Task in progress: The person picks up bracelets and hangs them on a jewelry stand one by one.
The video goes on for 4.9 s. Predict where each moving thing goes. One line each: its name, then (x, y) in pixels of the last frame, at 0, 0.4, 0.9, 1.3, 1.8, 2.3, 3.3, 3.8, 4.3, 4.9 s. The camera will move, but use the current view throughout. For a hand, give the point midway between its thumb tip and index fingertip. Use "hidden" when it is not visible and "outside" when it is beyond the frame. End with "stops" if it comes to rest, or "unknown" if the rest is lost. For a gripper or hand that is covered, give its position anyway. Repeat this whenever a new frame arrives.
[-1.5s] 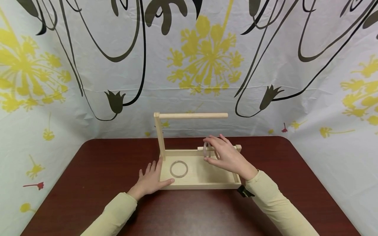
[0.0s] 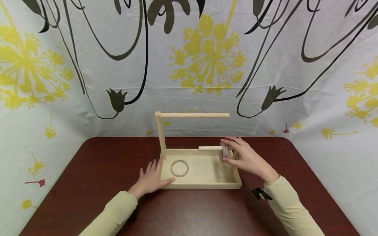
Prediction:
right hand: (226, 151) (229, 150) (229, 150) (224, 149) (215, 149) (197, 160) (186, 172) (184, 170) (182, 170) (179, 168)

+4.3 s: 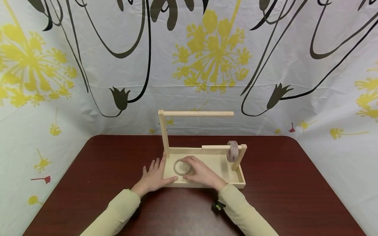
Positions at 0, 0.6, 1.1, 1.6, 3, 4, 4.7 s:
translucent pale pink bangle: (182, 167) (182, 168) (182, 168) (180, 168) (175, 166) (186, 154) (203, 151)
right hand: (185, 169) (182, 167) (180, 168) (180, 169) (175, 164) (186, 153) (204, 149)

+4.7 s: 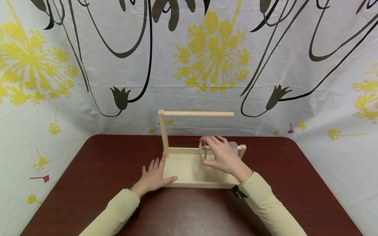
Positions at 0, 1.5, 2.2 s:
translucent pale pink bangle: (203, 151) (225, 152) (227, 152)
right hand: (204, 149) (230, 151) (236, 150)

